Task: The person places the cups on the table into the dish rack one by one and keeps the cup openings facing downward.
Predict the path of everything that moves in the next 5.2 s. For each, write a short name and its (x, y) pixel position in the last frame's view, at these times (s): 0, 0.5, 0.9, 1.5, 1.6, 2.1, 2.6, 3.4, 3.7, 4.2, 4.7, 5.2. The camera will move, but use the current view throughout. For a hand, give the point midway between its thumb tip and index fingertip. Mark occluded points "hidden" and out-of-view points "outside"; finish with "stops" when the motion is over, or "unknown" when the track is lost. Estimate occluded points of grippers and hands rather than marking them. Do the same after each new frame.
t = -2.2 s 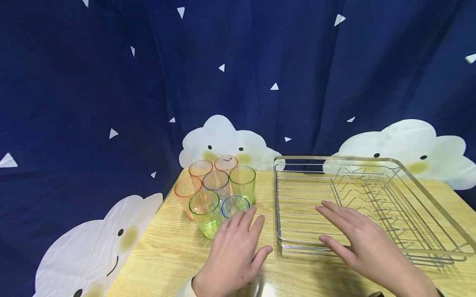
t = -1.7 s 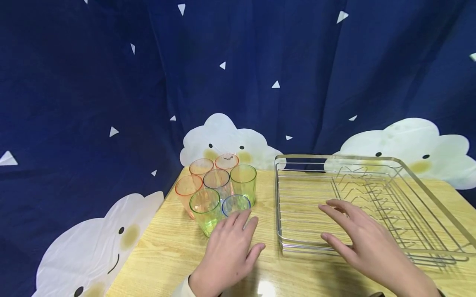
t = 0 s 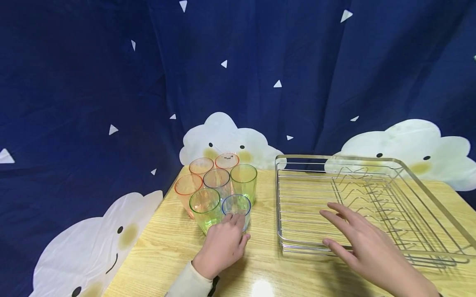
left hand: (249, 225) (243, 226) (240, 228) (240, 225) (240, 226) (240, 225) (239, 227) (241, 229) (241, 231) (237, 230) (239, 228) (246, 223)
right hand: (321, 226) (322, 225) (321, 227) (321, 229) (322, 230) (324, 232) (322, 233) (322, 234) (323, 235) (323, 235) (323, 237) (322, 239)

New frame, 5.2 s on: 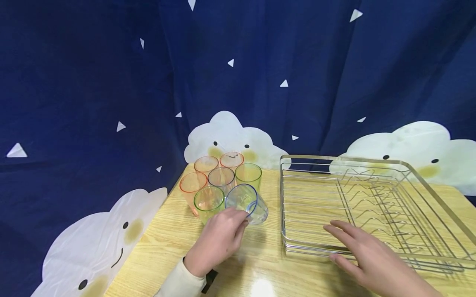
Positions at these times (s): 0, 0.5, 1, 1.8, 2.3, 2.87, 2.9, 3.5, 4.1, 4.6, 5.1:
blue transparent cup: (247, 205) (251, 201) (263, 207) (292, 227) (294, 230) (293, 228) (293, 228) (297, 230) (303, 234) (308, 235) (313, 231)
left hand: (250, 222) (253, 221) (262, 228) (284, 248) (285, 253) (284, 252) (283, 252) (285, 252) (294, 257) (293, 254) (291, 250)
right hand: (327, 240) (328, 240) (324, 238) (317, 234) (315, 235) (313, 235) (313, 235) (318, 237) (323, 234) (324, 235) (331, 234)

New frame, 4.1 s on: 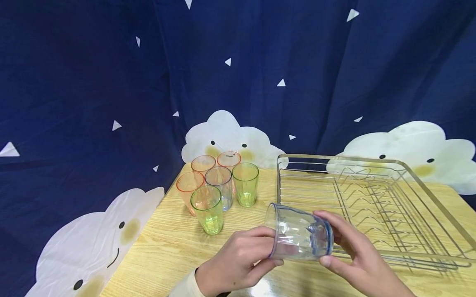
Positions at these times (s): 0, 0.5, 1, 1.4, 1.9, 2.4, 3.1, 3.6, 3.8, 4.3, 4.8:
blue transparent cup: (299, 233) (304, 234) (310, 230) (320, 226) (337, 218) (343, 214) (347, 206) (359, 198) (367, 192) (372, 181) (376, 181)
left hand: (290, 256) (290, 253) (288, 249) (285, 245) (284, 245) (282, 242) (280, 242) (278, 242) (276, 242) (275, 246) (273, 249)
right hand: (319, 233) (320, 234) (327, 233) (340, 228) (357, 223) (364, 219) (365, 209) (374, 199) (381, 192) (389, 178) (392, 176)

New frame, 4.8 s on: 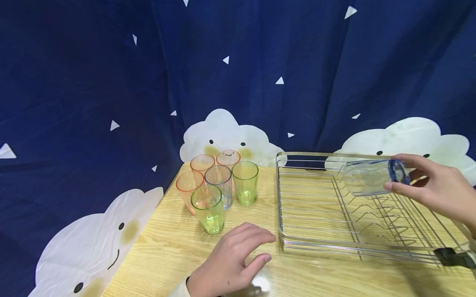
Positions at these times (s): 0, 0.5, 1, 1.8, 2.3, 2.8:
blue transparent cup: (375, 177) (384, 173) (387, 169) (397, 167) (399, 170) (396, 174)
right hand: (390, 173) (399, 167) (401, 163) (406, 162) (410, 165) (406, 169)

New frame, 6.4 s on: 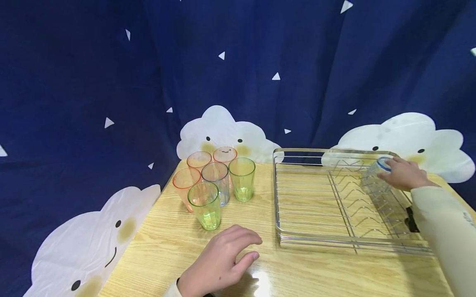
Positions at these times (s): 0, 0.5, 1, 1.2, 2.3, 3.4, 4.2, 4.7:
left hand: (262, 248) (253, 245) (254, 246) (253, 246) (255, 243) (241, 227) (219, 204) (216, 201)

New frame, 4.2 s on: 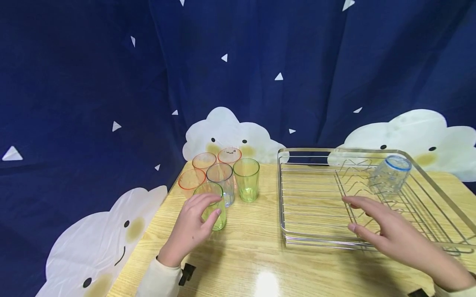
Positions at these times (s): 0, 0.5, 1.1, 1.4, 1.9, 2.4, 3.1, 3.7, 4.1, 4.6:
green transparent cup: (213, 205) (213, 205) (212, 205) (214, 205) (214, 206) (215, 207) (214, 208) (217, 211) (222, 207) (229, 204)
left hand: (223, 205) (220, 202) (219, 205) (219, 207) (220, 212) (219, 215) (219, 216) (221, 219) (225, 219) (231, 220)

